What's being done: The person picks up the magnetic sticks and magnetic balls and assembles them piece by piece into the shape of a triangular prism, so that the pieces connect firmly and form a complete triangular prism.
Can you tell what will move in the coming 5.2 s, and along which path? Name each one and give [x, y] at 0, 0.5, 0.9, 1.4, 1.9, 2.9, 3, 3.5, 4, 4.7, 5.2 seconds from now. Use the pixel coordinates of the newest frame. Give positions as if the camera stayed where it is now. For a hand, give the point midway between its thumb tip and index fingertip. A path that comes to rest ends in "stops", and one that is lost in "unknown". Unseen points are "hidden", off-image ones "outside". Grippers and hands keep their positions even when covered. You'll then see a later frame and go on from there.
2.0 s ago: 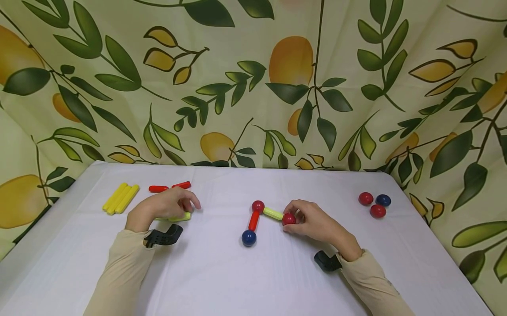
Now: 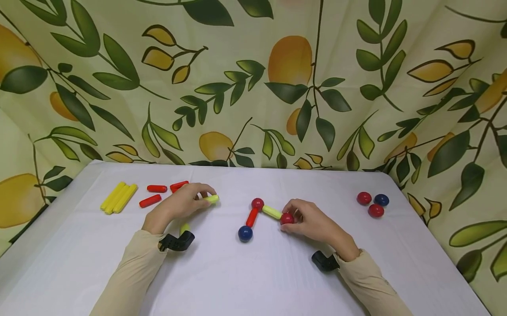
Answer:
light green magnetic stick: [209, 200] [220, 200] [229, 203] [239, 210] [251, 221] [259, 230] stops
left hand: [213, 202] [223, 204] [233, 207] [245, 214] [258, 226] [263, 232] [259, 229] [240, 231] [246, 232] [237, 216] [224, 217]
right hand: [285, 225] [285, 229] [282, 231] [281, 231] [278, 234] stops

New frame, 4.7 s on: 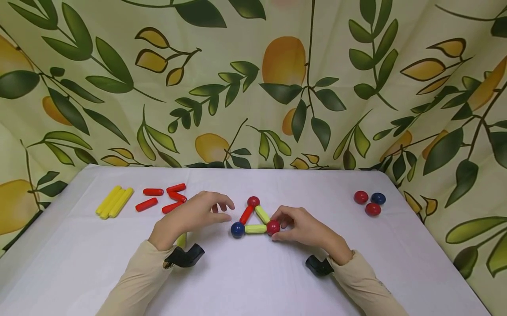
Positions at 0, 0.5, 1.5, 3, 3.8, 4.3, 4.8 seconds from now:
light green magnetic stick: [181, 240] [181, 240] [182, 237] [212, 226] [227, 219] [230, 221] [230, 223]
left hand: [234, 218] [221, 219] [190, 240] [214, 232] [230, 225] [233, 228] [226, 224]

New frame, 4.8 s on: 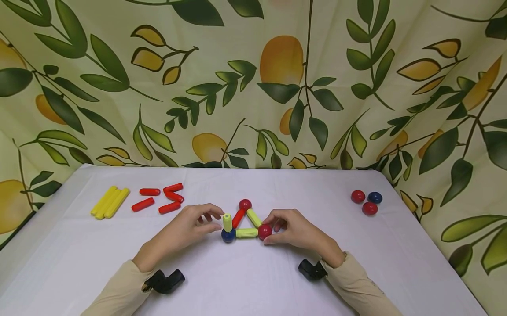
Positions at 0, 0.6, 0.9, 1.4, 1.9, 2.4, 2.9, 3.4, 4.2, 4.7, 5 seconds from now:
red magnetic stick: [170, 208] [170, 208] [170, 208] [170, 208] [172, 208] [173, 212] [181, 210] [194, 207] [211, 202] [233, 195] [249, 195]
left hand: [223, 224] [202, 210] [195, 208] [183, 207] [181, 210] [177, 217] [184, 214] [197, 211] [212, 206] [236, 198] [253, 199]

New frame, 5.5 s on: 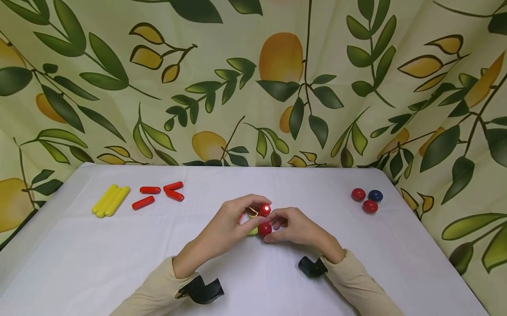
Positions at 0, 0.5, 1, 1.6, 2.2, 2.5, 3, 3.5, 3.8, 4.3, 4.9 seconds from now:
magnetic ball-and-stick assembly: [252, 215] [245, 204] [248, 209] [253, 215] stops
red magnetic stick: [265, 211] [268, 217] stops
left hand: [269, 214] [272, 220] [272, 222] [264, 210] [244, 202] [239, 206] [237, 223] [233, 234] stops
right hand: [267, 235] [267, 235] [268, 236] [268, 236] [269, 235] [269, 236] [269, 236] [269, 236] [273, 230] [304, 202] [325, 193]

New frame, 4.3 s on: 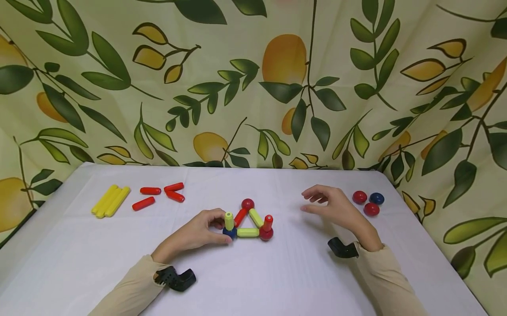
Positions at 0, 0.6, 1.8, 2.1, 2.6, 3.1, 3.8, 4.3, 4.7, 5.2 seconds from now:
magnetic ball-and-stick assembly: [253, 217] [253, 217] [254, 217] [254, 217] [253, 217] [253, 216] [254, 217] [254, 217] [254, 217] [242, 219]
red magnetic ball: [360, 197] hidden [361, 197] [352, 199] [342, 198] [332, 191] [302, 195] [280, 201] [265, 203] [245, 205]
right hand: [305, 204] [327, 195] [356, 200] [352, 202] [342, 201] [333, 193] [301, 199] [278, 206] [262, 208] [243, 209]

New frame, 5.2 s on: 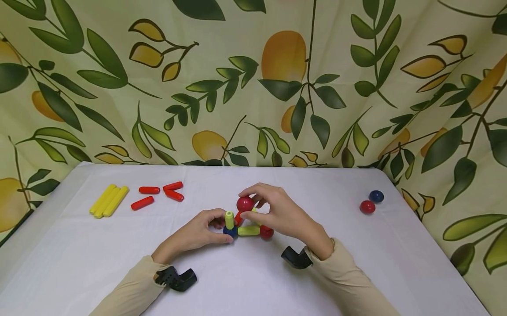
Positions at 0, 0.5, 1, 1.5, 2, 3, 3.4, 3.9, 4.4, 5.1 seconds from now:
magnetic ball-and-stick assembly: [242, 219] [247, 212] [246, 212] [250, 212] [253, 216] stops
red magnetic ball: [245, 205] [231, 205] [229, 208] stops
right hand: [243, 209] [228, 210] [226, 213] [238, 209] [257, 206] [309, 204] [331, 199] [351, 194] [365, 198] [366, 207]

